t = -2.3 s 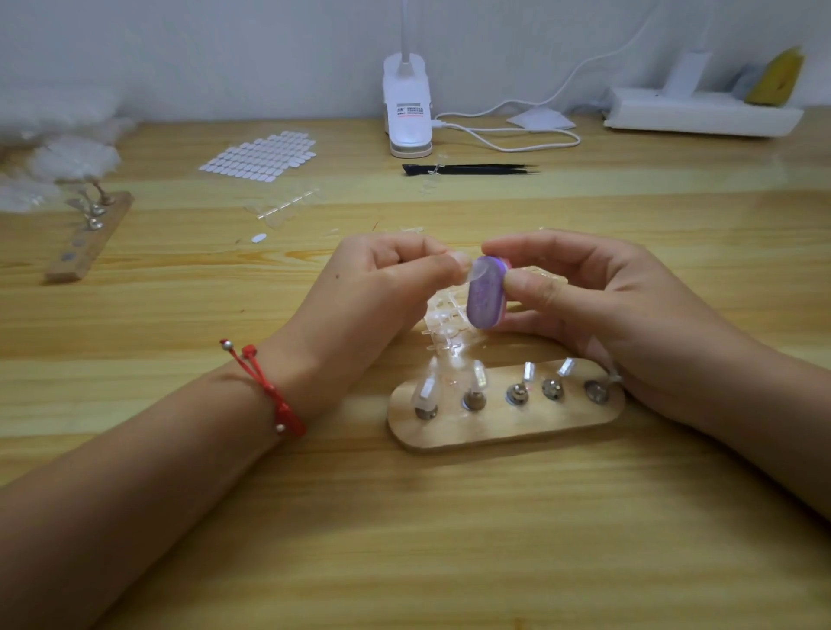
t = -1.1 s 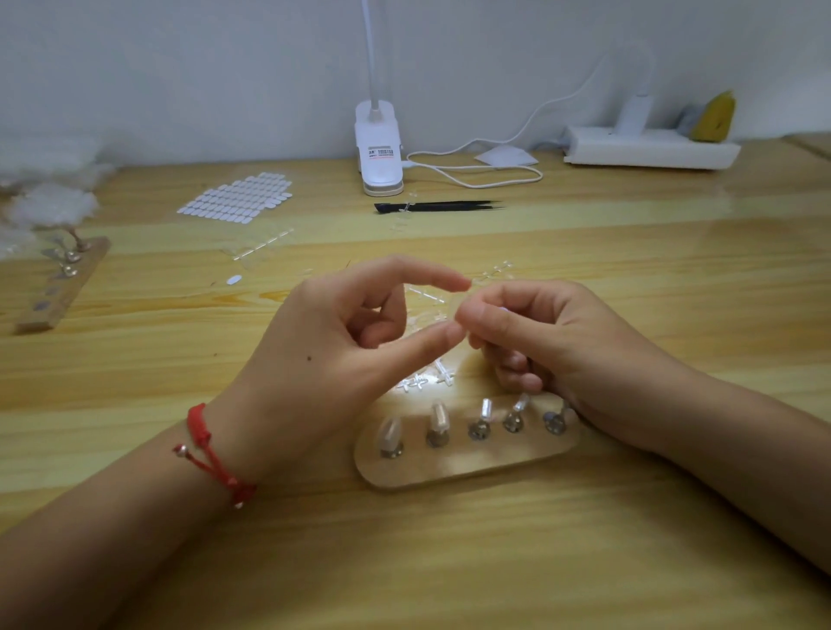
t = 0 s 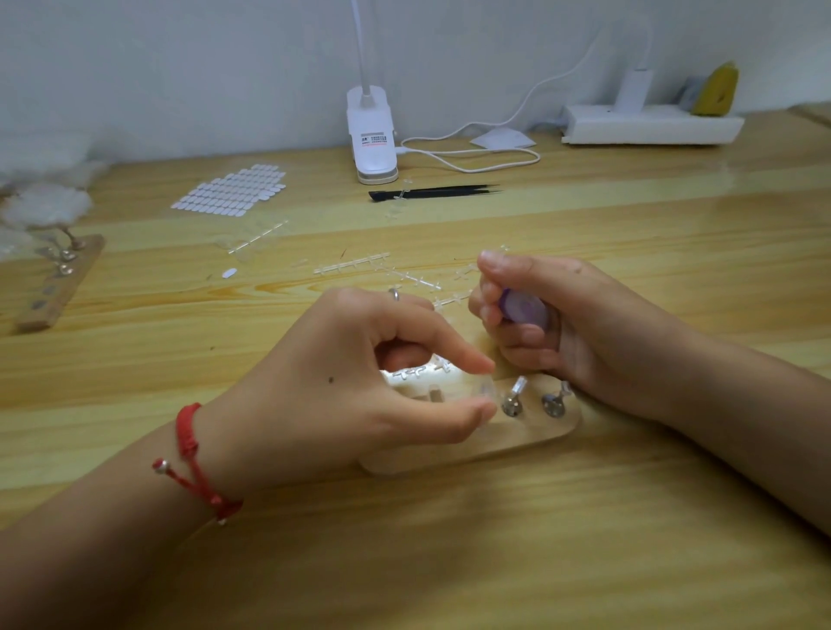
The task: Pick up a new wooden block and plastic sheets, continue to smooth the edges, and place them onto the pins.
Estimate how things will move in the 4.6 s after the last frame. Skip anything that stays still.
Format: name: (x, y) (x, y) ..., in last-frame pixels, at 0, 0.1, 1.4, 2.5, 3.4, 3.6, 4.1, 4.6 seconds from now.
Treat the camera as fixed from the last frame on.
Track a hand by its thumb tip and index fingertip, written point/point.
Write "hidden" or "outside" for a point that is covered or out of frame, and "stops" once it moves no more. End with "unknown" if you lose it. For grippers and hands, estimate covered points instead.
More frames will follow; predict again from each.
purple and pink nail buffer block: (523, 308) (524, 307) (545, 275) (540, 275) hidden hidden (518, 313) (537, 289)
clear plastic strip of nail tips: hidden hidden (434, 310) (424, 308) (415, 257) (428, 256) (431, 250) (469, 214)
left hand: (498, 416)/(502, 382) (498, 416)/(501, 384) (431, 362)/(401, 315) (430, 355)/(409, 305) (413, 290)/(396, 249) (399, 241)/(388, 230) unknown
right hand: (480, 261)/(489, 302) (479, 263)/(490, 304) (526, 219)/(542, 249) (520, 223)/(534, 252) (464, 306)/(442, 301) (465, 301)/(468, 315) (468, 290)/(472, 300) (489, 258)/(483, 264)

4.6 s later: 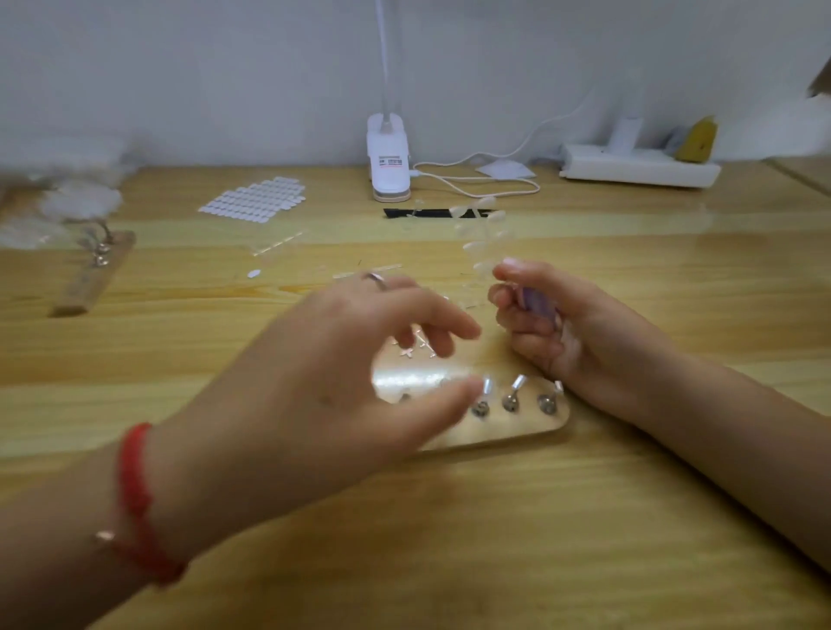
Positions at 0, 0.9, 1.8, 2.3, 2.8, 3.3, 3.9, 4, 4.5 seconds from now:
purple and pink nail buffer block: (536, 301) (542, 295) (531, 332) (561, 292) (551, 284) (521, 292) (463, 311) (470, 298) (472, 297)
clear plastic strip of nail tips: (482, 234) (493, 229) (475, 291) (491, 252) (489, 279) (455, 334) stops
clear nail tip: hidden hidden hidden hidden (474, 295) (449, 269) (452, 286) (454, 292) (455, 294)
left hand: (493, 380)/(487, 337) (525, 412)/(512, 386) (477, 282)/(477, 280) (466, 278)/(464, 278) (484, 312)/(473, 324) (452, 271)/(443, 293) (456, 287)/(458, 308) (456, 291)/(457, 311) (456, 294)/(458, 317)
right hand: (497, 272)/(491, 277) (508, 261)/(505, 269) (474, 324)/(480, 339) (506, 258)/(501, 285) (483, 301)/(555, 297) (518, 277)/(489, 291) (475, 307)/(449, 288) (483, 298)/(464, 286) (485, 297)/(466, 286)

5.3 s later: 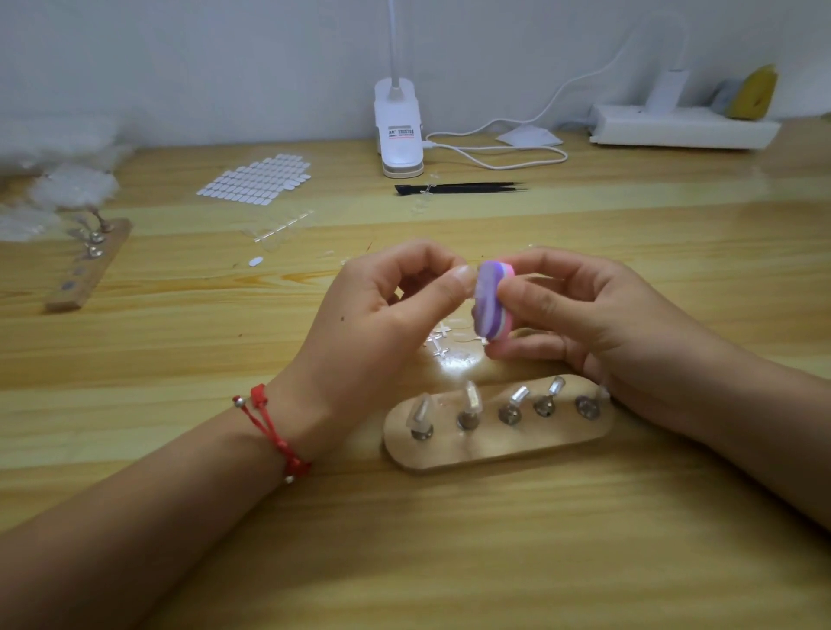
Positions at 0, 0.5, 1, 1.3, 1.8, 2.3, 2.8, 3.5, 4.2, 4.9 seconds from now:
purple and pink nail buffer block: (492, 300) (489, 309) (493, 298) (503, 285) (506, 283) (500, 295) (538, 264) (572, 326) (580, 295) (583, 298)
clear nail tip: (474, 273) (474, 269) (477, 276) (485, 282) (496, 292) (484, 276) (514, 281) (496, 276) (526, 392) (524, 384)
left hand: (486, 278)/(476, 306) (482, 274)/(475, 303) (491, 281)/(481, 305) (491, 278)/(484, 308) (501, 290)/(500, 318) (494, 278)/(483, 308) (519, 286)/(517, 303) (514, 295)/(490, 274) (540, 416)/(565, 387) (561, 408)/(538, 386)
right hand: (508, 294)/(477, 281) (508, 299)/(478, 285) (511, 294)/(484, 279) (517, 279)/(496, 268) (519, 276)/(495, 267) (512, 286)/(491, 274) (543, 253)/(527, 251) (492, 282)/(516, 313) (539, 243)/(512, 268) (534, 246)/(513, 273)

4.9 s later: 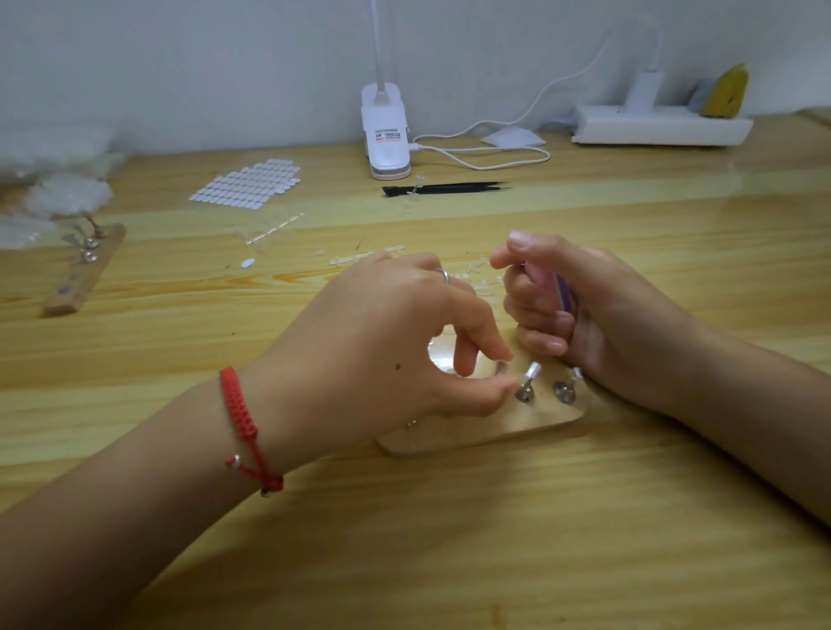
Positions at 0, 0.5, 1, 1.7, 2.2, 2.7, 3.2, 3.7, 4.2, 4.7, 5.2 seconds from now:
purple and pink nail buffer block: (556, 288) (563, 265) (562, 266) (544, 262) (565, 268) (560, 271) (522, 272) (492, 272) (477, 281) stops
clear plastic strip of nail tips: (461, 321) (461, 321) (462, 306) (468, 267) (483, 254) (481, 261) (447, 324) stops
clear nail tip: hidden hidden hidden hidden (460, 273) (459, 284) (456, 257) (453, 262) (457, 277) (456, 276) (460, 284)
left hand: (534, 391)/(516, 372) (485, 268)/(476, 258) (486, 335)/(464, 287) (500, 297)/(455, 227) (470, 276)/(462, 283) (468, 286)/(446, 296) (469, 260)/(456, 275) (456, 263)/(450, 275) (459, 274)/(454, 298) stops
right hand: (509, 240)/(491, 266) (538, 212)/(518, 242) (537, 213)/(524, 240) (490, 284)/(482, 244) (489, 281)/(499, 244) (486, 293)/(487, 252) (514, 257)/(485, 238) (508, 274)/(472, 234) (500, 281)/(466, 245) (502, 278)/(473, 244) (500, 284)/(471, 249)

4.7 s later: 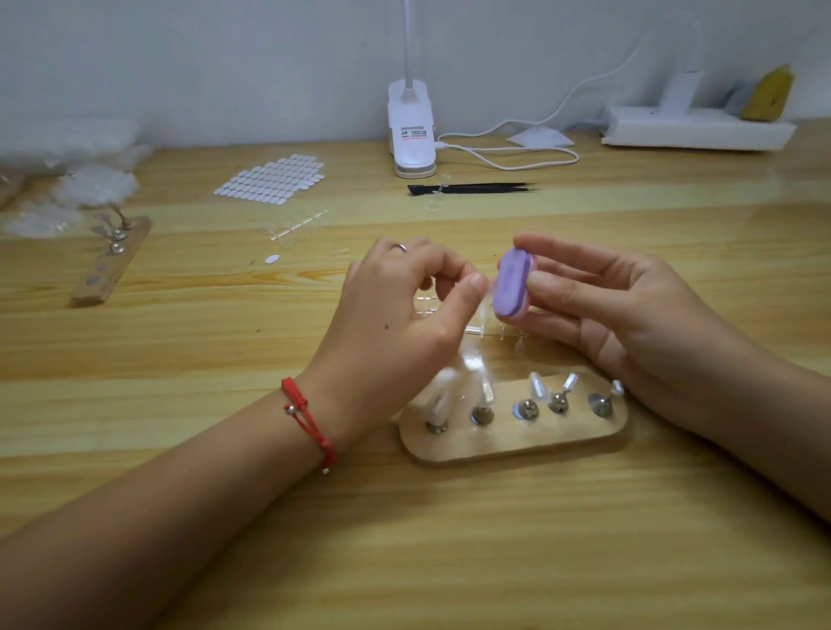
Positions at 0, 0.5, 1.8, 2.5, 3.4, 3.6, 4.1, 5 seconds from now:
purple and pink nail buffer block: (512, 284) (509, 290) (504, 300) (506, 297) (506, 301) (504, 304) (505, 304) (510, 291)
clear nail tip: (491, 281) (492, 288) (482, 265) (489, 276) (491, 292) (489, 295) (489, 291) (487, 265)
left hand: (493, 281)/(490, 299) (494, 280)/(488, 303) (476, 260)/(474, 276) (483, 274)/(484, 290) (485, 284)/(481, 304) (487, 291)/(480, 311) (487, 292)/(481, 312) (484, 267)/(483, 285)
right hand: (539, 284)/(509, 247) (536, 290)/(507, 253) (527, 302)/(493, 261) (529, 297)/(499, 259) (530, 298)/(498, 265) (528, 300)/(497, 267) (527, 300)/(496, 265) (535, 289)/(505, 253)

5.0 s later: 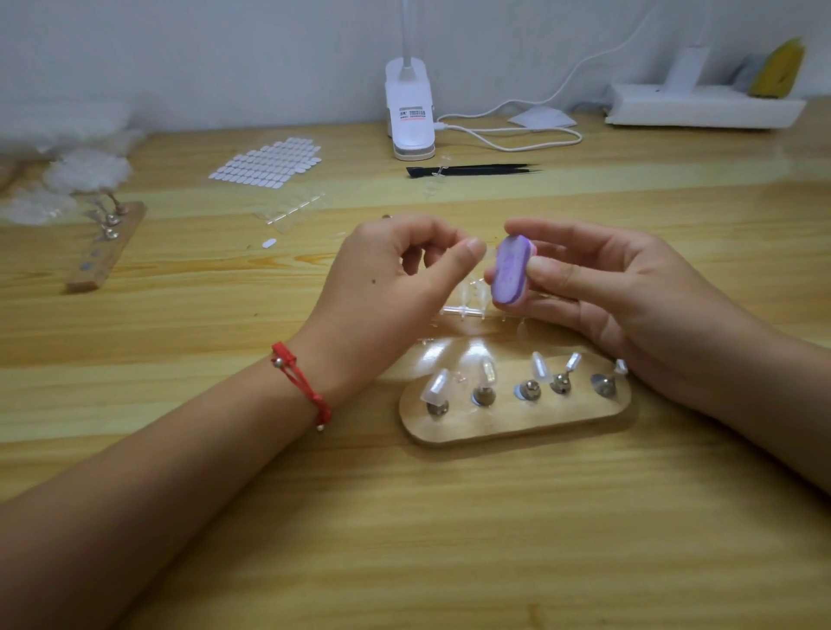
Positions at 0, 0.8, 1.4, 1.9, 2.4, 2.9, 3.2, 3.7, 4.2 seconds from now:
purple and pink nail buffer block: (512, 270) (506, 279) (508, 280) (507, 280) (506, 280) (550, 254) (583, 287) (590, 260) (598, 250)
clear nail tip: (488, 244) (489, 253) (495, 284) (492, 274) (492, 269) (508, 258) (517, 246) (517, 268) (514, 252)
left hand: (485, 247)/(483, 265) (486, 253)/(482, 275) (493, 275)/(486, 298) (494, 268)/(487, 292) (505, 255)/(490, 287) (514, 254)/(499, 273) (505, 246)/(516, 258) (525, 274)/(518, 243) (525, 275)/(529, 231)
right hand: (538, 268)/(506, 232) (531, 277)/(496, 240) (530, 278)/(497, 242) (530, 278)/(492, 241) (528, 276)/(491, 240) (551, 252)/(536, 225) (524, 248)/(535, 262) (523, 259)/(509, 281) (535, 250)/(513, 261)

